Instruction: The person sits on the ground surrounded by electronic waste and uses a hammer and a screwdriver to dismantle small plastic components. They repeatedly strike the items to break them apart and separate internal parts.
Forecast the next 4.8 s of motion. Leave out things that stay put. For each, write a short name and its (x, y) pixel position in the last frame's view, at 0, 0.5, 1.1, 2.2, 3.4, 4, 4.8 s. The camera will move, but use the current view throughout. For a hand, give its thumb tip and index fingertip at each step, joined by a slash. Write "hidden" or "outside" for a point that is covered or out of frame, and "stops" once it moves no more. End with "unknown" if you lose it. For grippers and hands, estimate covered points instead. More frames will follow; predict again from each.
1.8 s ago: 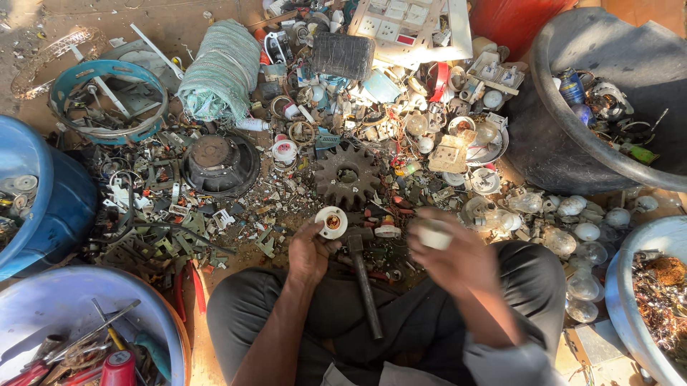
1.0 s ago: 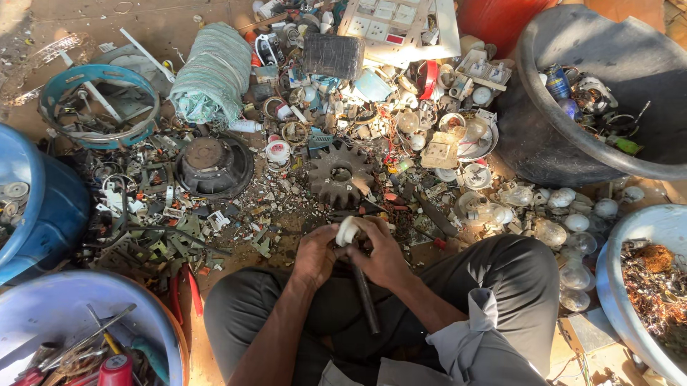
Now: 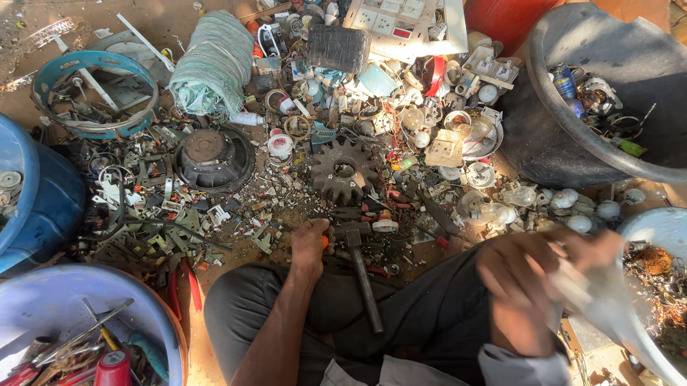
round white bulb holder base: (384, 225) (370, 209) (348, 227) hidden (344, 243) stops
orange socket insert: (324, 241) (330, 243) (338, 245) hidden hidden hidden hidden
orange socket insert: hidden (371, 209) (360, 225) hidden hidden (350, 240) (349, 239)
left hand: (325, 219)/(328, 223) (350, 233)/(344, 220) (339, 219)/(351, 212) (357, 238)/(355, 231) (334, 220)/(338, 233) (331, 219)/(337, 229) (331, 220)/(338, 226)
right hand: (510, 203)/(470, 190) (378, 218)/(382, 211) (360, 234)/(362, 218) (353, 265)/(358, 255) (349, 246)/(346, 235) stops

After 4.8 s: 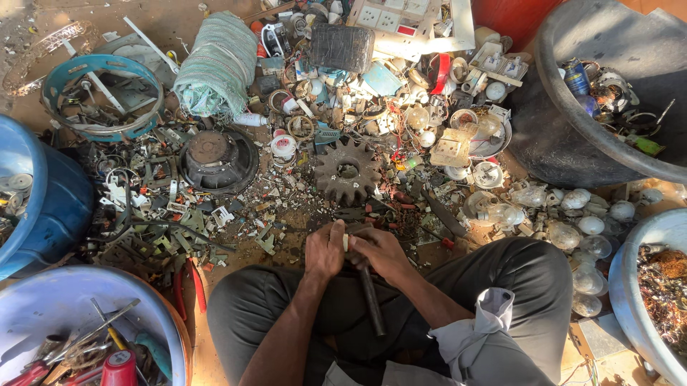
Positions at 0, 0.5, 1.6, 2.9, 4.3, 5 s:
orange socket insert: (353, 238) (352, 237) (352, 240) (350, 237) (335, 232) (318, 210)
left hand: (335, 220)/(342, 226) (335, 221)/(343, 227) (335, 221)/(342, 227) (337, 216)/(347, 228) (331, 216)/(343, 219) (329, 212)/(315, 211)
right hand: (358, 246)/(352, 233) (355, 248)/(352, 235) (354, 251)/(352, 229) (354, 243)/(353, 230) (596, 241)/(566, 224) (348, 274)/(363, 264)

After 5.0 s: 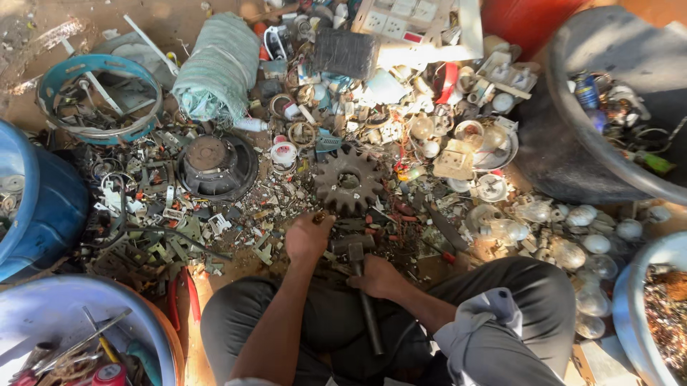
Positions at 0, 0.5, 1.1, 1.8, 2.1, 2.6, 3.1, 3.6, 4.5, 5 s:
steel hammer with dark handle: (362, 289) (378, 261) (377, 243) (357, 193) (349, 196) (358, 189) (356, 197) stops
orange socket insert: (319, 218) (325, 204) (332, 191) stops
left hand: (330, 220)/(316, 219) (331, 209)/(323, 193) (335, 200)/(324, 188) (337, 203)/(327, 191) (337, 204)/(328, 193) (338, 201)/(326, 188) (331, 201)/(326, 186) (326, 205)/(321, 184) (324, 207)/(323, 189) (324, 207)/(324, 189)
right hand: (348, 284)/(364, 274) (367, 262)/(369, 261) (369, 247)/(366, 247) (357, 216)/(367, 205) (356, 216)/(366, 209) (362, 210)/(364, 208) (364, 215)/(371, 211) (362, 212)/(371, 206) (362, 212)/(374, 205) (361, 218)/(367, 213)

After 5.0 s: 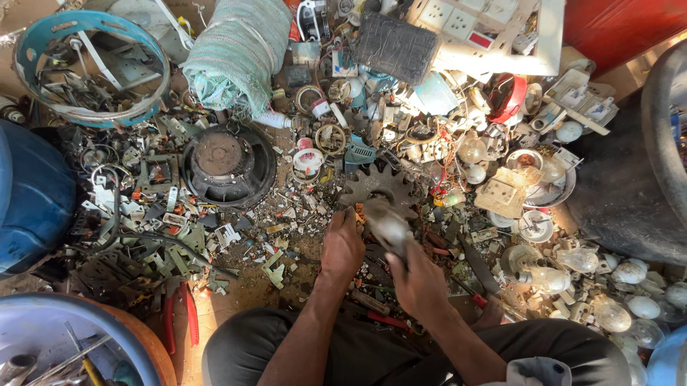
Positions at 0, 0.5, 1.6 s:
steel hammer with dark handle: (399, 249) (386, 238) (394, 275)
left hand: (347, 228)/(349, 208) (346, 232)/(347, 209) (378, 276)/(387, 269)
right hand: (393, 258)/(399, 249) (387, 247)/(396, 234) (413, 279)/(404, 271)

